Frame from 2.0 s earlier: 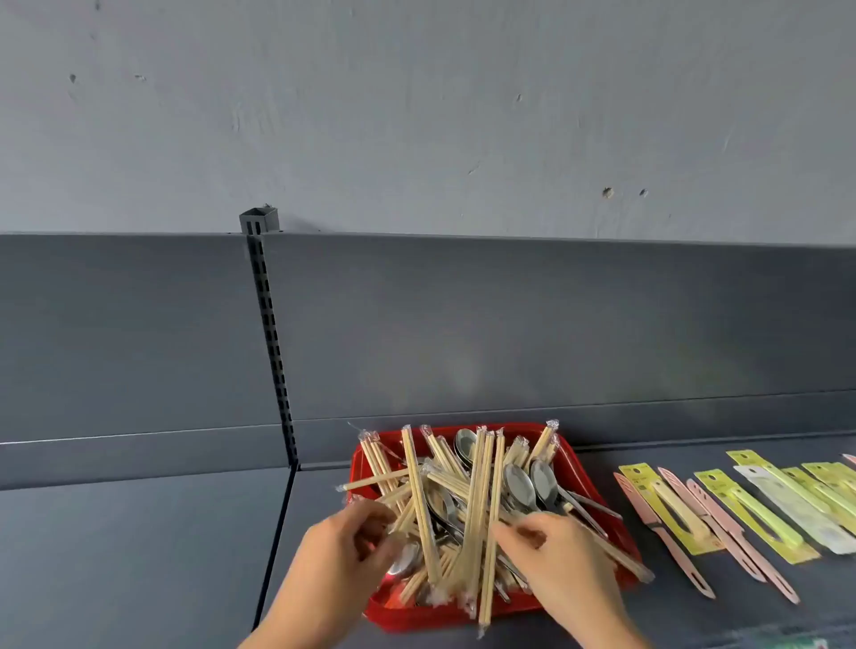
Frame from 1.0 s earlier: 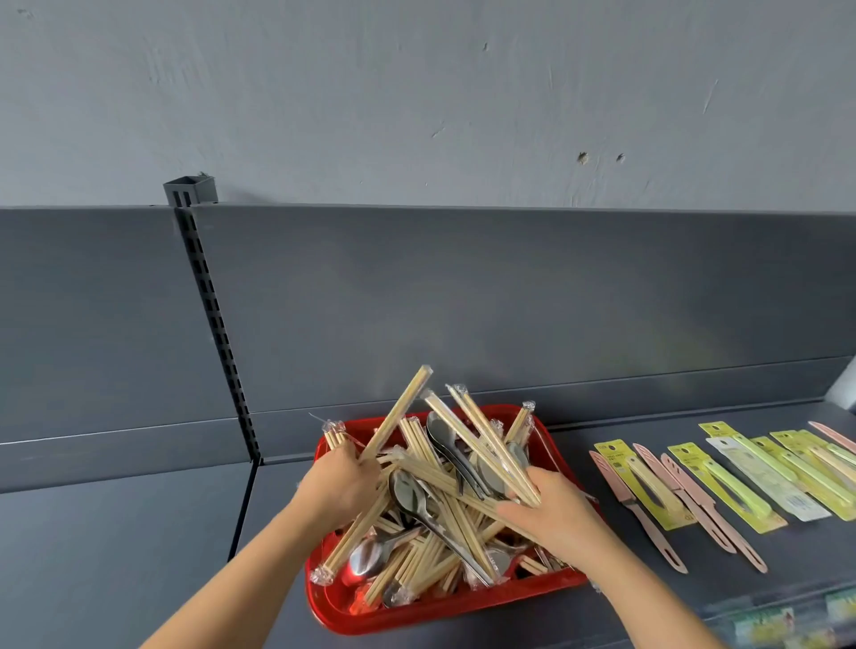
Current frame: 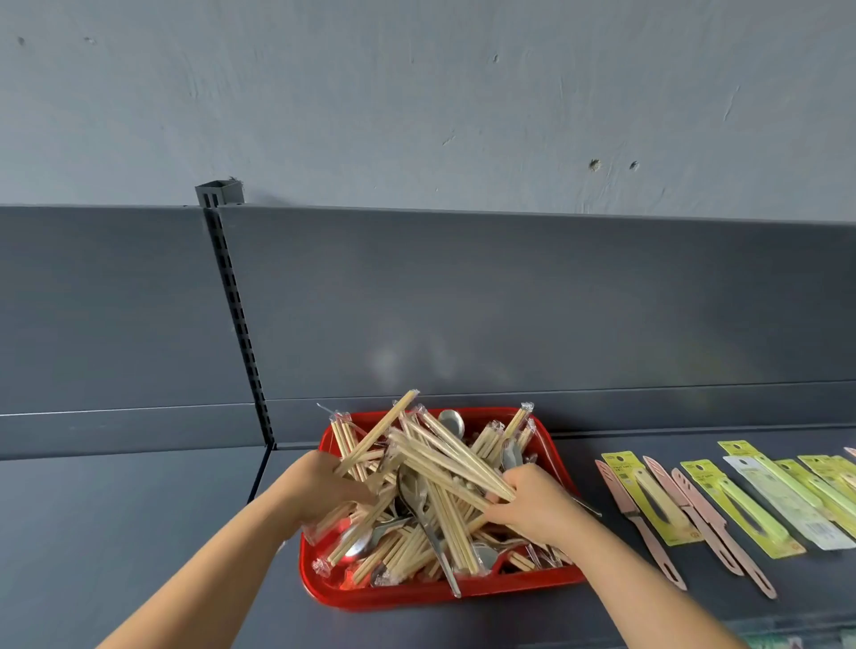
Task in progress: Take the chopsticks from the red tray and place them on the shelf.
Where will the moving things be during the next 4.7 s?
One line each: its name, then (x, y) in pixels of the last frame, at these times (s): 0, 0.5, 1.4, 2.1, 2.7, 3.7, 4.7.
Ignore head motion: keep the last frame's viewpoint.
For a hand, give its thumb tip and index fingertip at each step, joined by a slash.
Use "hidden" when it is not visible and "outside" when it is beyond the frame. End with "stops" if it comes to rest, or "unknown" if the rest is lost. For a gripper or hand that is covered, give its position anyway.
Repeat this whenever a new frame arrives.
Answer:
small bunch of wrapped chopsticks: (356, 468) (336, 474) outside outside outside outside hidden
bunch of wrapped chopsticks: (471, 468) (468, 464) (120, 467) outside outside outside hidden
left hand: (370, 497)/(350, 496) (355, 484)/(347, 509) outside outside outside outside (212, 537)/(224, 525)
right hand: (485, 517)/(488, 512) (475, 504)/(485, 501) (118, 491)/(135, 501) outside outside outside outside

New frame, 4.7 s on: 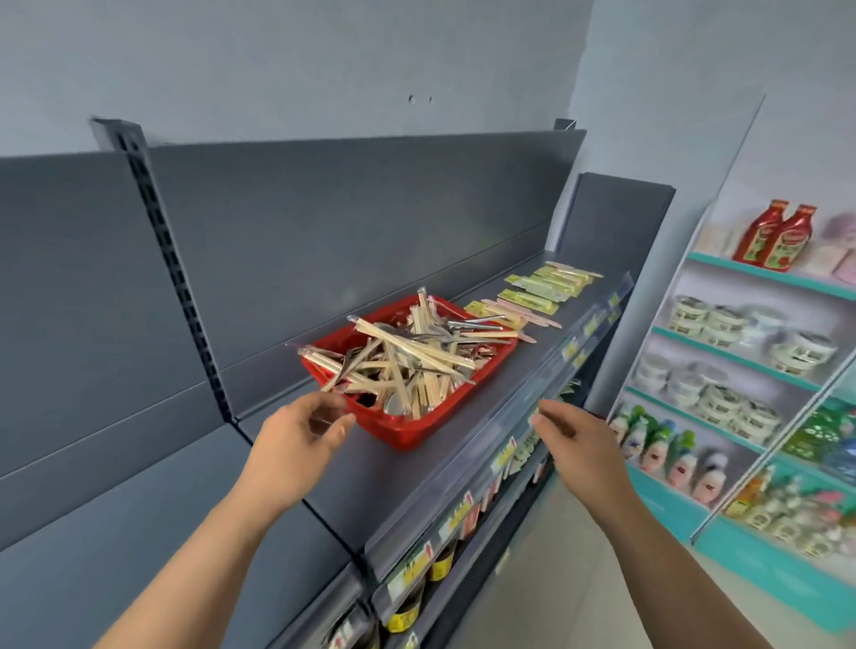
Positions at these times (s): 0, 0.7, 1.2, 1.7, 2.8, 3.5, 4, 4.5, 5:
bunch of steel spoons: hidden (407, 334) (400, 326) (399, 332) (407, 332) (392, 329) (290, 362) (136, 551) (144, 557)
few steel spoons: hidden (456, 330) (457, 336) (451, 320) (457, 315) (458, 299) (365, 323) (215, 502) (222, 505)
left hand: (350, 417)/(348, 409) (420, 327)/(410, 325) (426, 348)/(409, 342) (398, 347)/(406, 354) (409, 346)/(420, 352) (396, 345)/(412, 359) (297, 392)/(321, 411) (135, 585)/(160, 597) (126, 575)/(141, 601)
right hand: (533, 416)/(534, 401) (471, 318)/(467, 314) (459, 338)/(450, 328) (461, 326)/(455, 325) (456, 323)/(474, 323) (464, 312)/(473, 323) (373, 352)/(379, 356) (237, 520)/(250, 509) (238, 489)/(241, 495)

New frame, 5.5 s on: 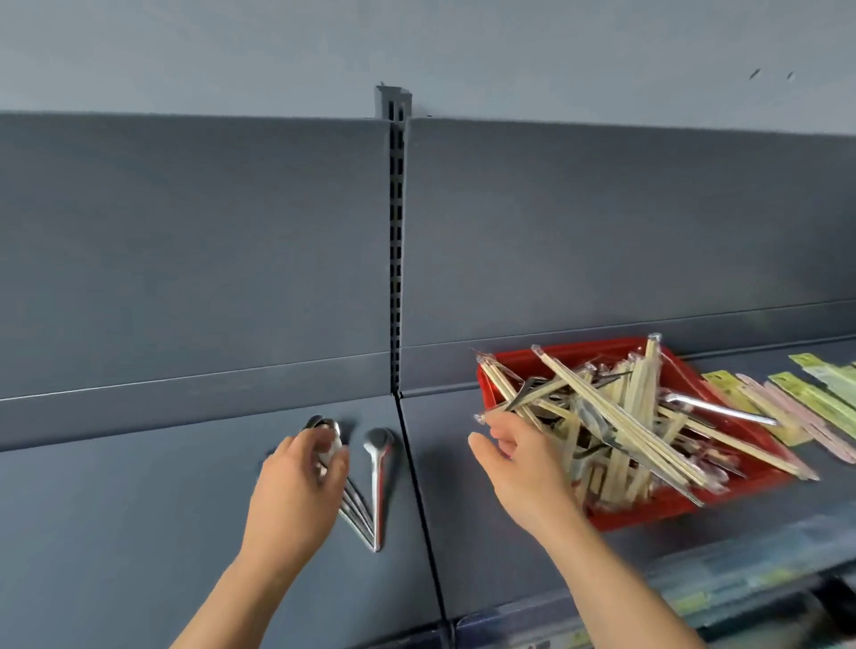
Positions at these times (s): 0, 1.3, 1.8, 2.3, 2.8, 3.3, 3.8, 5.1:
small bunch of wrapped chopsticks: hidden (640, 425) (606, 414) (591, 391) (586, 403) (612, 359) (378, 487) outside
bunch of wrapped chopsticks: hidden (751, 391) (702, 396) (732, 360) (704, 417) (773, 332) (554, 380) outside
left hand: (342, 447)/(339, 437) (631, 407)/(616, 403) (590, 399)/(578, 393) (576, 352)/(578, 363) (588, 407)/(577, 404) (595, 313)/(585, 341) (369, 403)/(369, 436) outside
right hand: (472, 434)/(470, 414) (680, 408)/(697, 422) (628, 398)/(651, 398) (677, 339)/(674, 351) (636, 396)/(662, 403) (690, 301)/(681, 321) (465, 356)/(510, 367) outside

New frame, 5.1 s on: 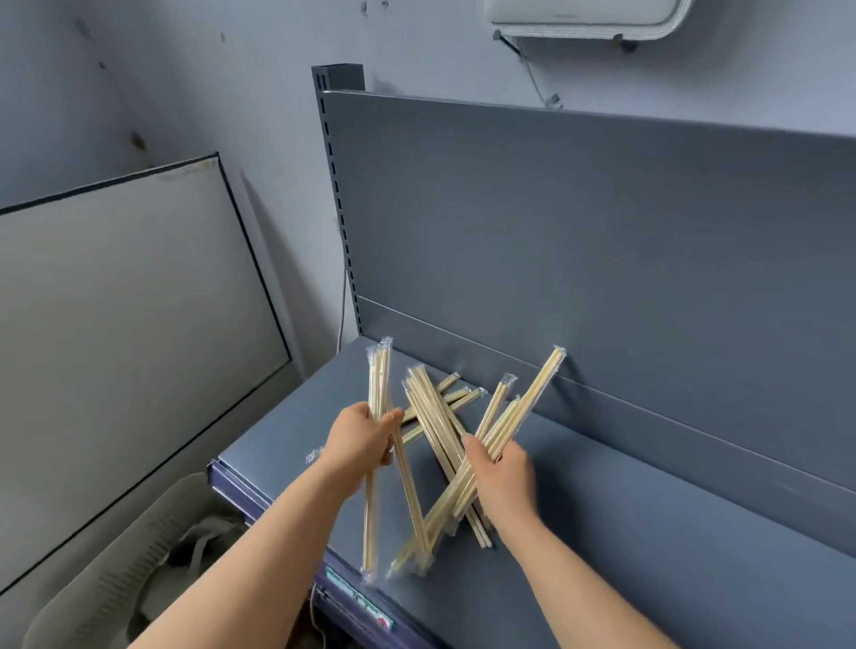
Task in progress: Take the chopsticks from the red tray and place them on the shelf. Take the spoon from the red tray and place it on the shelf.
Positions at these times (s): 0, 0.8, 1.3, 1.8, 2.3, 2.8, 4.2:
small bunch of wrapped chopsticks: (384, 455) (380, 446) (364, 428) hidden hidden hidden hidden
bunch of wrapped chopsticks: (481, 458) (433, 471) (428, 482) hidden hidden hidden hidden
left hand: (399, 408)/(391, 427) (409, 404)/(388, 396) (468, 443)/(473, 444) outside unknown
right hand: (467, 435)/(474, 454) (453, 448)/(518, 444) outside/(705, 642) unknown

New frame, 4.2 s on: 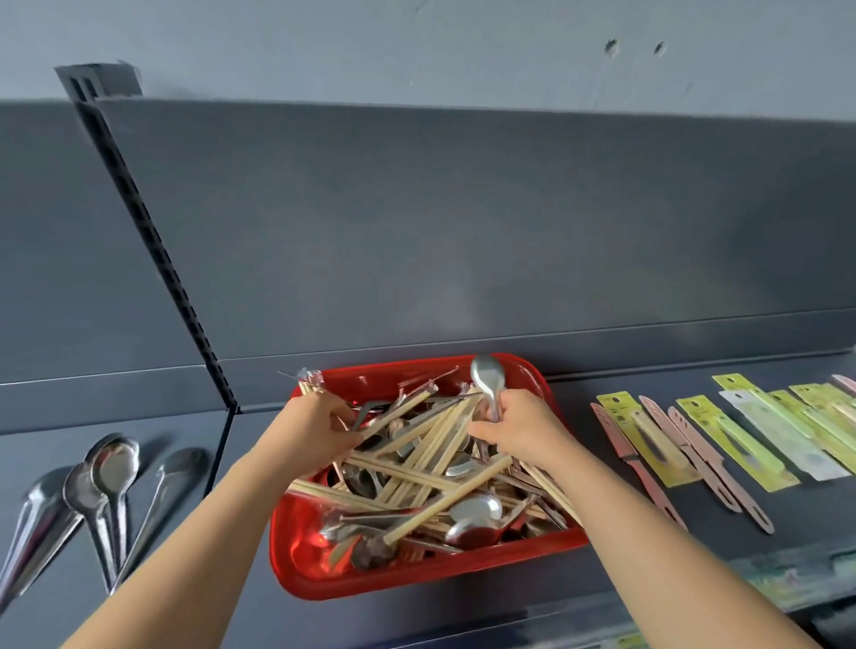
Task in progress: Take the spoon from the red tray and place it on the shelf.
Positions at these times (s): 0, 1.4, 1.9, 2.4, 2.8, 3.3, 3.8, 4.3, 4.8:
bunch of steel spoons: (358, 418) (399, 380) (490, 413) (481, 385) (316, 374) (44, 506) (73, 497) (63, 505) (85, 496)
few steel spoons: (491, 391) (547, 399) (569, 409) (587, 388) (418, 376) (158, 461) (159, 481) (165, 492) (170, 477)
left hand: (358, 433)/(351, 422) (402, 386)/(381, 415) (524, 452)/(481, 444) (479, 400)/(479, 417) (308, 400)/(317, 425) (26, 507)/outside (46, 511)/(42, 536) (25, 524)/(19, 520) (32, 398)/(37, 390)
right hand: (469, 425)/(493, 430) (543, 443)/(572, 436) (567, 457)/(574, 447) (592, 423)/(605, 437) (421, 388)/(450, 412) (164, 475)/(166, 493) (160, 489)/(154, 512) (155, 497)/(194, 467) (314, 393)/(348, 368)

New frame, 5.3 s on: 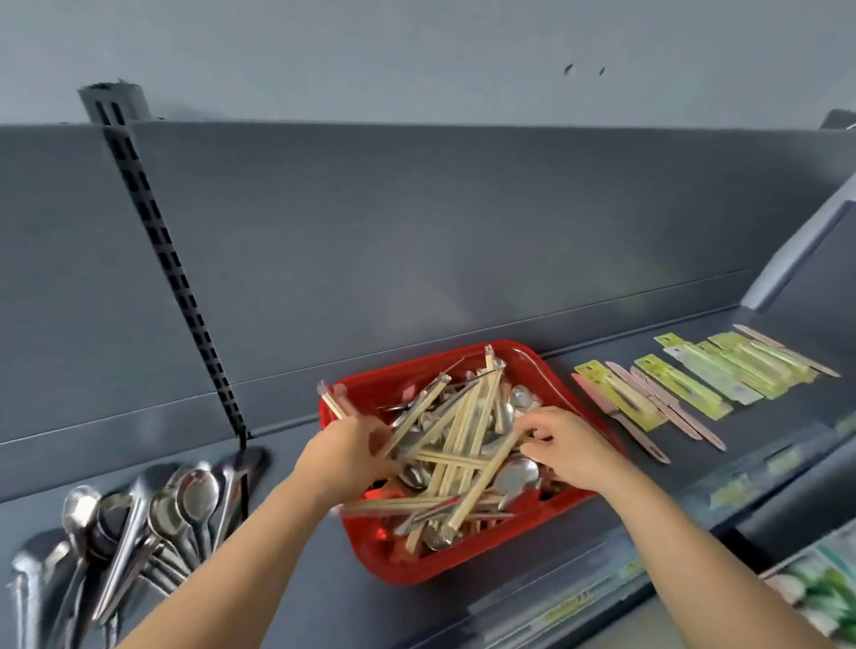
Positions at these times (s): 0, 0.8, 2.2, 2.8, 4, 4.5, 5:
small bunch of wrapped chopsticks: (408, 422) (380, 387) (444, 394) (450, 380) (463, 292) (299, 360) outside
bunch of wrapped chopsticks: (488, 475) (473, 445) (548, 386) (540, 387) (549, 304) (388, 319) outside
left hand: (403, 458)/(391, 440) (378, 419)/(369, 437) (484, 403)/(425, 394) (468, 391)/(446, 404) (478, 269)/(481, 265) (309, 340)/(316, 334) outside
right hand: (524, 448)/(508, 432) (495, 419)/(469, 399) (548, 423)/(579, 413) (563, 415)/(579, 419) (550, 338)/(550, 337) (388, 354)/(391, 361) outside

